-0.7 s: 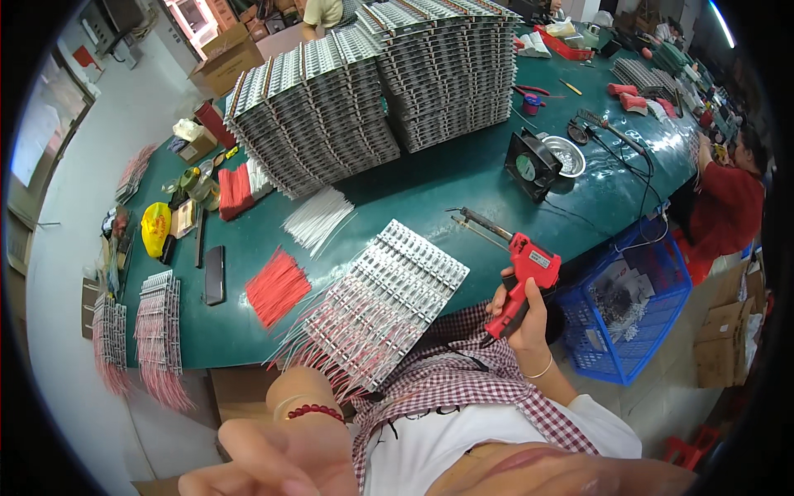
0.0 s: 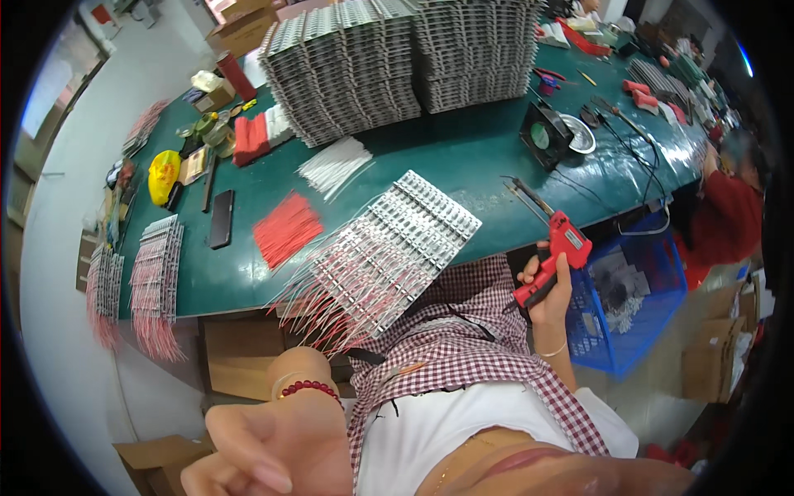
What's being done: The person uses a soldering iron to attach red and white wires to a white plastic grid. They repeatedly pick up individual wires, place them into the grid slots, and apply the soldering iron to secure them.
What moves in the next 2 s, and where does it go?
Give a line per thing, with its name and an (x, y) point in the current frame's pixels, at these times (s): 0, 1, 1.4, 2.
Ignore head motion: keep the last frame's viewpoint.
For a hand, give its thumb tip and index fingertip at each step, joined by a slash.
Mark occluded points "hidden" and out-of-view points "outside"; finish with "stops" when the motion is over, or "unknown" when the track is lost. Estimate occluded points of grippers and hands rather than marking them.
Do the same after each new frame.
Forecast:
red soldering gun: (564, 242) (554, 234) (551, 227) (555, 225)
left hand: outside (268, 202)/(265, 187) (278, 211)/(280, 200) (274, 206)/(273, 205)
right hand: (567, 253)/(543, 246) (555, 244)/(532, 237) (547, 237)/(526, 231) (554, 234)/(533, 228)

